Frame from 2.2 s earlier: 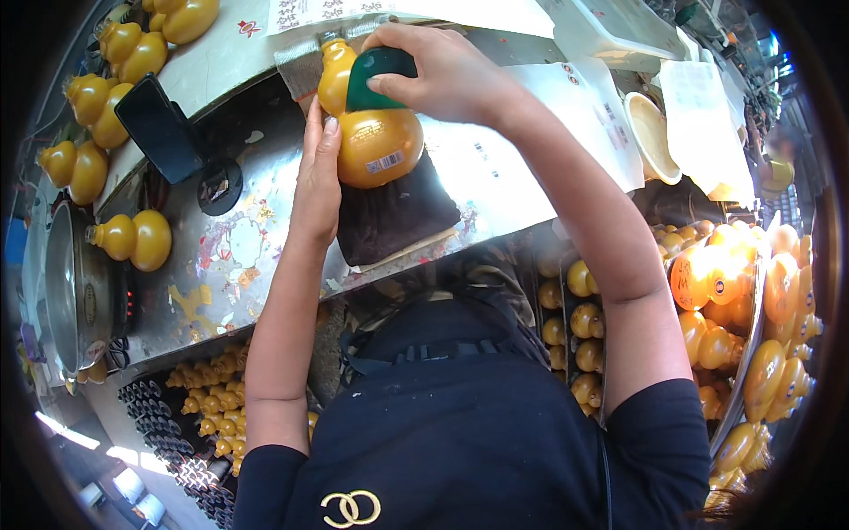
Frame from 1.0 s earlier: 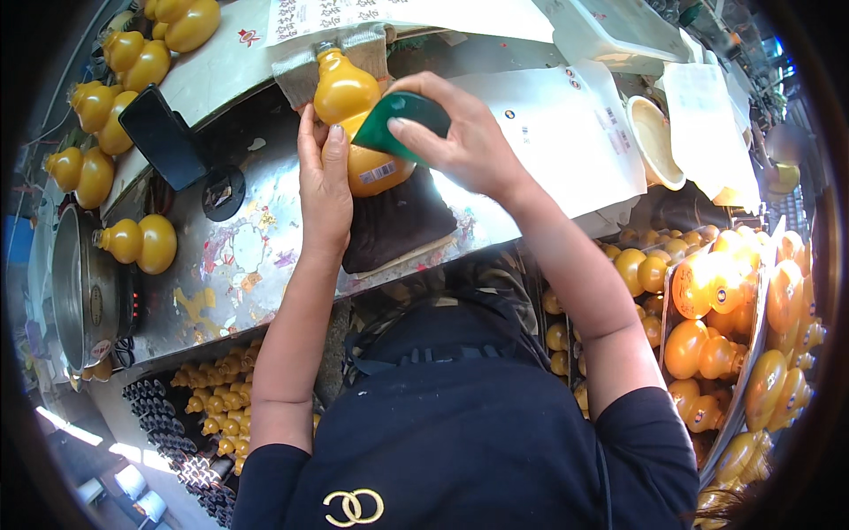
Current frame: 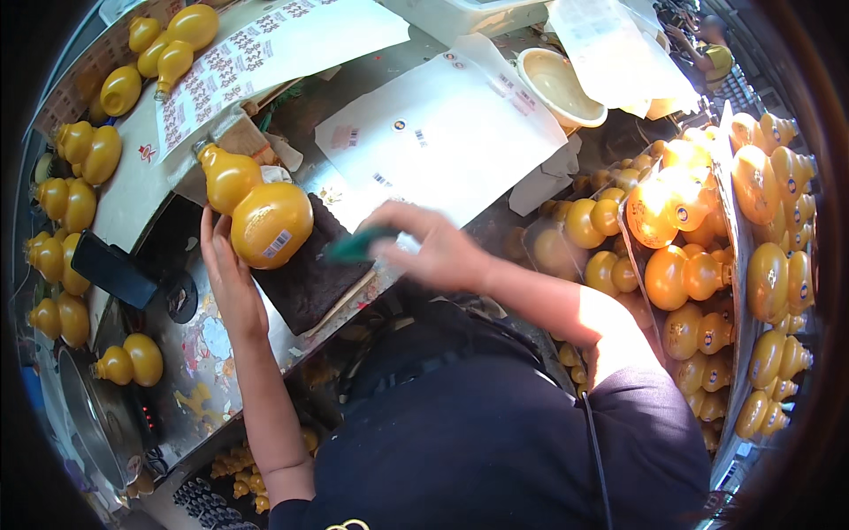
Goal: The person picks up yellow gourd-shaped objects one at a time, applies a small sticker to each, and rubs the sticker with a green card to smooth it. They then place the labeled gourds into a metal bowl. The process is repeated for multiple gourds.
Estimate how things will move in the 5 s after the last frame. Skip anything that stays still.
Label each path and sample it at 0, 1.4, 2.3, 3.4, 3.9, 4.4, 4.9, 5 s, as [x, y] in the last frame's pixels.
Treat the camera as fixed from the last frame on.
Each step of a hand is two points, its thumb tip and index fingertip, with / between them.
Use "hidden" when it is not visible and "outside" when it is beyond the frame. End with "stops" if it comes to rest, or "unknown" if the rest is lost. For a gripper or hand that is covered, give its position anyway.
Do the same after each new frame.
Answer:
green scraper card: [358, 245] [507, 230] [352, 167] [316, 192] stops
small round blue sticker: hidden [494, 193] [264, 177] [235, 182] stops
left hand: [215, 237]/[210, 208] [283, 253]/[220, 218] [297, 255]/[231, 210] [224, 185]/[218, 172] [223, 188]/[224, 173] stops
right hand: [383, 243]/[369, 233] [505, 193]/[503, 205] [275, 181]/[292, 163] [235, 175]/[256, 173] [235, 180]/[254, 172] stops

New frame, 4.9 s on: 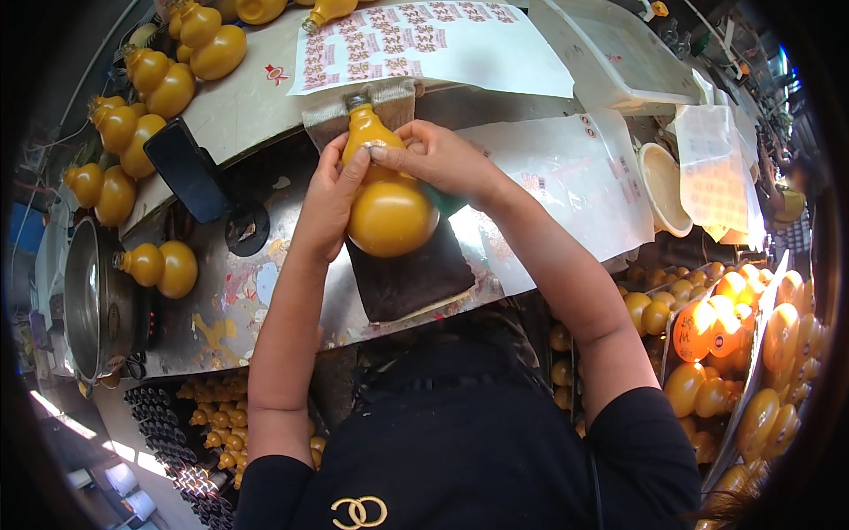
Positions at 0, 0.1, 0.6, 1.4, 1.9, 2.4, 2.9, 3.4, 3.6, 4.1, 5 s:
green scraper card: [446, 200] [447, 200] [448, 198] [448, 192] [447, 193] [452, 194] [444, 190] [447, 204] [452, 195] [445, 184] [451, 182]
right hand: [377, 150]/[389, 148] [377, 154]/[390, 148] [379, 148]/[387, 147] [375, 144]/[388, 149] [380, 144]/[390, 154] [390, 142]/[393, 158] [377, 137]/[387, 157] [382, 156]/[387, 153] [390, 149]/[387, 153] [377, 142]/[388, 158] [431, 122]/[420, 164]

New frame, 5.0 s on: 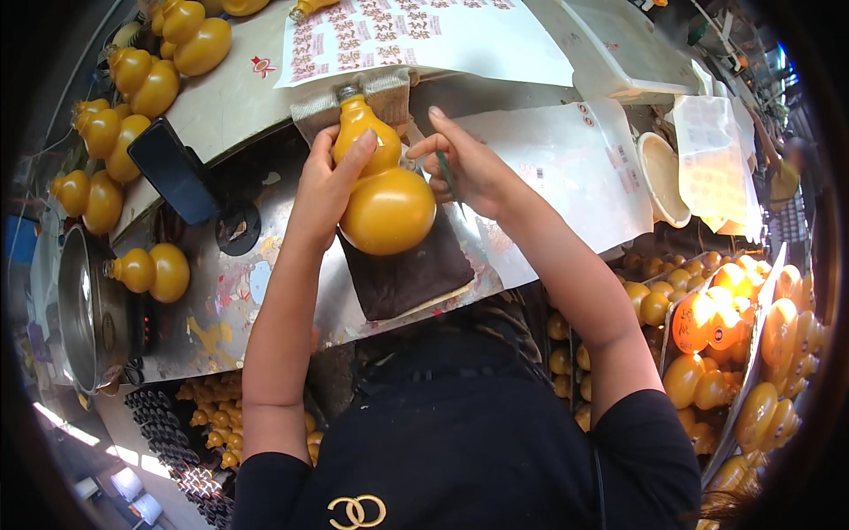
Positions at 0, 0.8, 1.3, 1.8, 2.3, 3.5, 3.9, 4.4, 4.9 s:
green scraper card: [447, 175] [445, 190] [387, 129] [365, 94] [375, 183] [379, 115] [372, 96] [386, 187] [353, 94]
left hand: [360, 129]/[361, 130] [357, 127]/[359, 128] [377, 157]/[363, 128] [377, 162]/[366, 130] [325, 151]/[357, 125] [358, 152]/[361, 128] [342, 143]/[363, 125] [332, 142]/[357, 123] [335, 122]/[354, 129]
right hand: [426, 113]/[414, 156] [400, 148]/[412, 163] [385, 127]/[378, 97] [370, 105]/[360, 80] [411, 184]/[393, 186] [377, 116]/[372, 88] [377, 108]/[366, 82] [404, 182]/[379, 169] [353, 97]/[353, 75]

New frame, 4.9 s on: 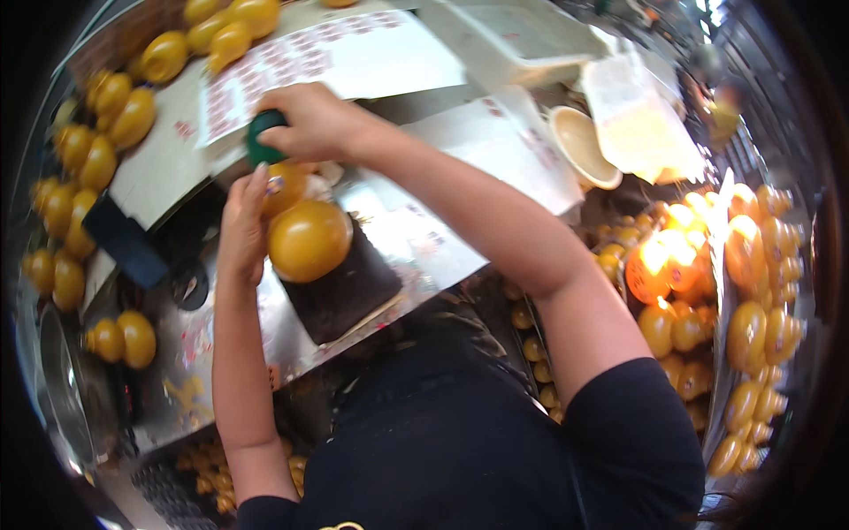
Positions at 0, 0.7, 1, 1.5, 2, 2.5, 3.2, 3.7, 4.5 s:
green scraper card: [267, 138] [473, 252] [405, 143] [435, 128] [433, 150] [412, 349] [400, 271] [397, 263] [393, 267]
clear decal with lettering: hidden hidden hidden [376, 78] [398, 90] [310, 228] stops
left hand: [254, 166]/[275, 170] [219, 216]/[232, 195] [245, 260]/[244, 228] [245, 274]/[246, 242] [255, 272]/[241, 236] [294, 261]/[261, 225] [297, 251]/[266, 208] [296, 249]/[270, 214] [294, 250]/[271, 214]
right hand: [266, 141]/[265, 121] [447, 199]/[442, 194] [382, 90]/[368, 77] [405, 88]/[390, 80] [405, 101]/[400, 87] [342, 303]/[331, 211] [330, 244]/[337, 200] [332, 227]/[333, 205] [330, 231]/[333, 208]

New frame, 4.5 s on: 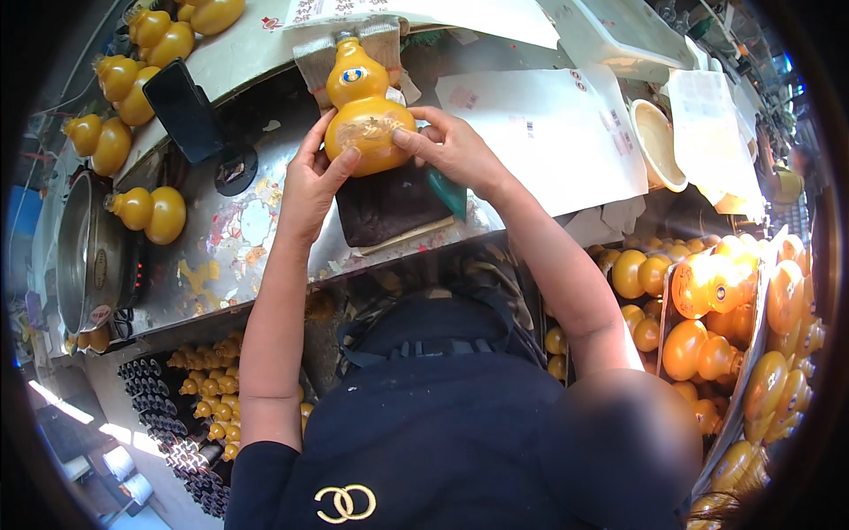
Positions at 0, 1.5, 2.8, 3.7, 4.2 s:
green scraper card: [448, 192] [448, 195] [445, 150] [435, 174] [440, 162]
right hand: [395, 136]/[401, 123] [394, 146]/[405, 122] [454, 126]/[441, 124] [393, 127]/[415, 122] [418, 113]/[421, 127]

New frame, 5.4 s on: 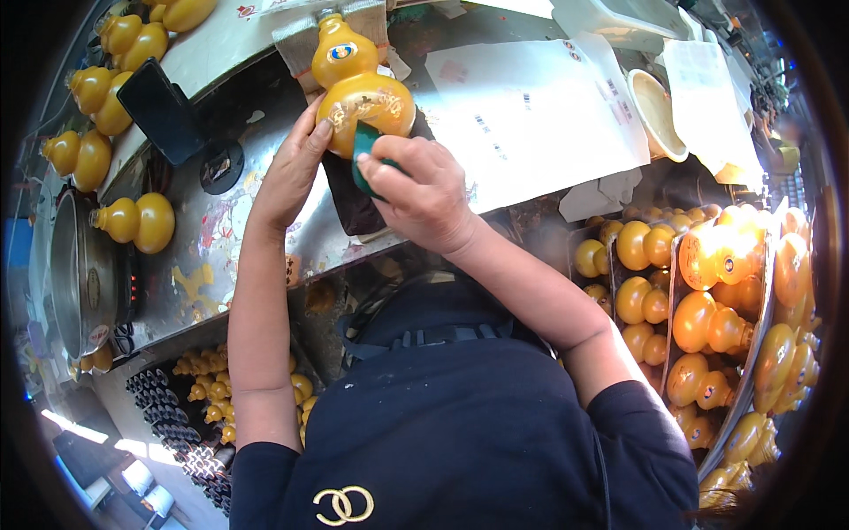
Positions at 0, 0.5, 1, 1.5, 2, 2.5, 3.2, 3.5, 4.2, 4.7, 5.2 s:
green scraper card: [370, 159] [431, 150] [440, 154] [445, 146] [455, 154] [442, 160] [444, 169] [450, 160] [449, 163] [451, 139] [449, 147]
left hand: [325, 116]/[332, 96] [319, 113]/[314, 91] [335, 106]/[331, 94] [311, 109]/[324, 95] [318, 115]/[323, 98] [320, 100]/[336, 96] [296, 107]/[328, 96] [350, 93]/[310, 74] [351, 103]/[321, 80] [319, 89]/[323, 80] [310, 107]/[331, 95]
right hand: [376, 176]/[370, 170] [430, 115]/[425, 132] [381, 93]/[387, 103] [396, 82]/[389, 102] [401, 99]/[384, 101] [378, 87]/[374, 109] [399, 84]/[382, 106] [379, 85]/[379, 110] [363, 103]/[381, 96] [379, 68]/[380, 107] [386, 67]/[378, 113]

